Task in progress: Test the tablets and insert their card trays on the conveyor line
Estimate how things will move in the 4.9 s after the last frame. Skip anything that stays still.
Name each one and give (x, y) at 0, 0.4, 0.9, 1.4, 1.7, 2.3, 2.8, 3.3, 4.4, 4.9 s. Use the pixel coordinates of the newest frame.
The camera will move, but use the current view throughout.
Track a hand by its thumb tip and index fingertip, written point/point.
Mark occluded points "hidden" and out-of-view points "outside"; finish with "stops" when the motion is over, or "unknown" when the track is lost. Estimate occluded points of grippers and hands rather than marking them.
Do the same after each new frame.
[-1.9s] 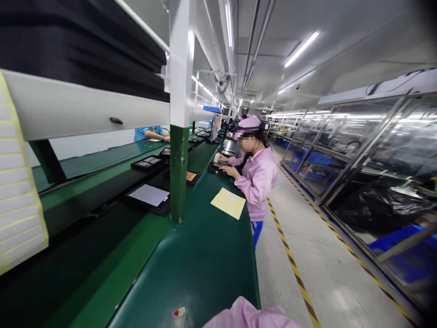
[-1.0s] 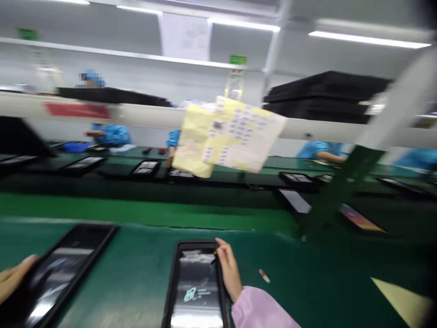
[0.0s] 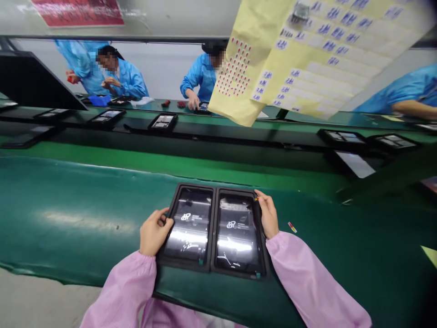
tablet on black foam tray: (189, 225) (192, 221) (193, 222) (193, 211) (194, 220) (193, 235) (193, 235) (193, 234) (193, 234) (195, 239)
tablet on black foam tray: (237, 231) (240, 219) (238, 220) (235, 201) (235, 210) (240, 224) (240, 219) (242, 214) (234, 213) (216, 222)
small orange card strip: (257, 198) (257, 198) (252, 186) (246, 175) (247, 180) (251, 191) stops
left hand: (169, 218)/(170, 210) (172, 213)/(173, 206) (204, 204)/(195, 187) (202, 187)/(192, 175) (204, 194)/(194, 182) (205, 208)/(195, 194) (203, 201)/(196, 194) (192, 188)/(196, 195) stops
right hand: (262, 198)/(256, 195) (264, 198)/(259, 197) (243, 191)/(241, 196) (249, 173)/(248, 175) (251, 178)/(249, 180) (253, 188)/(253, 190) (255, 189)/(254, 191) (251, 188)/(252, 192) (255, 187)/(255, 191) (253, 189)/(255, 192)

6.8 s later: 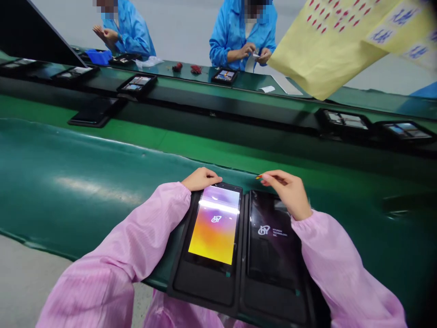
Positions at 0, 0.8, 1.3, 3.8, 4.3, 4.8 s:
tablet on black foam tray: (214, 228) (216, 239) (214, 250) (212, 229) stops
tablet on black foam tray: (96, 110) (96, 110) (96, 110) hidden hidden (96, 201)
small orange card strip: (259, 178) (224, 201) (216, 222) (212, 179) stops
left hand: (223, 179)/(217, 187) (212, 187)/(212, 196) (205, 206)/(207, 216) unknown
right hand: (264, 176)/(263, 178) (231, 195)/(226, 199) (220, 227)/(214, 235) (250, 213)/(249, 191) (333, 220)/(330, 210) (327, 229)/(326, 228)

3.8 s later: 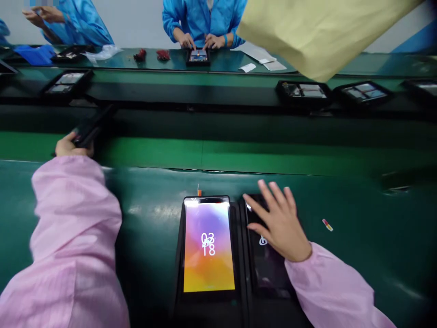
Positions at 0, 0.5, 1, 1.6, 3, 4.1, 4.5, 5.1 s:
right hand: (247, 227)/(243, 200) (337, 215)/(331, 201) (330, 222)/(328, 218) (339, 223)/(335, 225) (329, 212)/(327, 208) stops

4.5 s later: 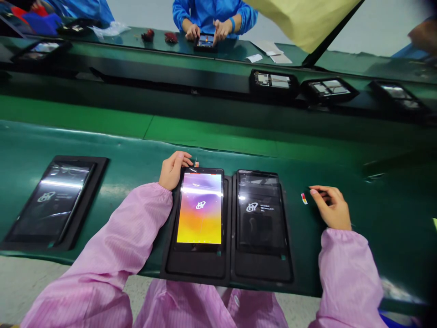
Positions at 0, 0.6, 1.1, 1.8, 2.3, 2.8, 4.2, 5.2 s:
small orange card strip: (197, 163) (197, 163) (197, 163) (196, 165) (197, 164) (198, 164) (198, 164) (342, 195)
left hand: (182, 152)/(191, 158) (182, 152)/(191, 158) (182, 153)/(190, 158) (194, 253)/(169, 209) (192, 246)/(170, 211) (191, 246)/(170, 211) (192, 250)/(167, 211) (168, 228)/(188, 210)
right hand: (312, 191)/(310, 189) (312, 191)/(311, 189) (311, 191)/(310, 189) (197, 165)/(199, 167) (195, 165)/(199, 168) (198, 164)/(200, 167) (199, 166)/(201, 167) (353, 196)/(372, 192)

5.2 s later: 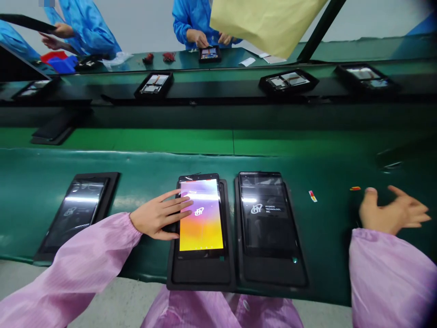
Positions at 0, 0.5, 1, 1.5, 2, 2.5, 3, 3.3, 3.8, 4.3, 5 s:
left hand: (176, 234)/(193, 216) (195, 249)/(212, 222) (178, 251)/(190, 228) (192, 254)/(171, 199) (191, 271)/(172, 202) (201, 250)/(210, 213) (195, 227)/(199, 212) (214, 227)/(209, 197) (220, 272)/(209, 234) (201, 232)/(213, 211) (185, 252)/(199, 225)
right hand: (368, 190)/(390, 184) (342, 195)/(349, 190) (346, 197)/(350, 194) (348, 197)/(352, 194) (230, 224)/(221, 206) (346, 203)/(329, 190) (358, 208)/(335, 194) (353, 206)/(330, 194) (351, 207)/(329, 194) (352, 207)/(330, 194) (354, 207)/(331, 194)

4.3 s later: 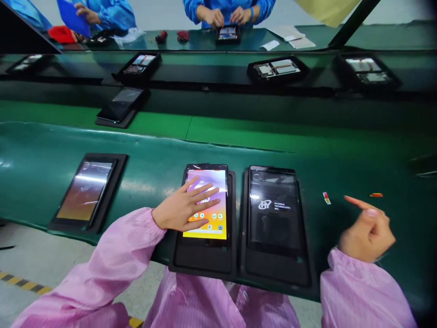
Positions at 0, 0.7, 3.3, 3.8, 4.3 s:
tablet on black foam tray: (276, 214) (276, 214) (276, 214) (276, 214) (275, 225)
tablet on black foam tray: (122, 106) (122, 106) outside (102, 184) (115, 198)
left hand: (205, 221)/(220, 202) (188, 239)/(204, 214) outside (96, 195)/(98, 188) (108, 204)/(97, 207)

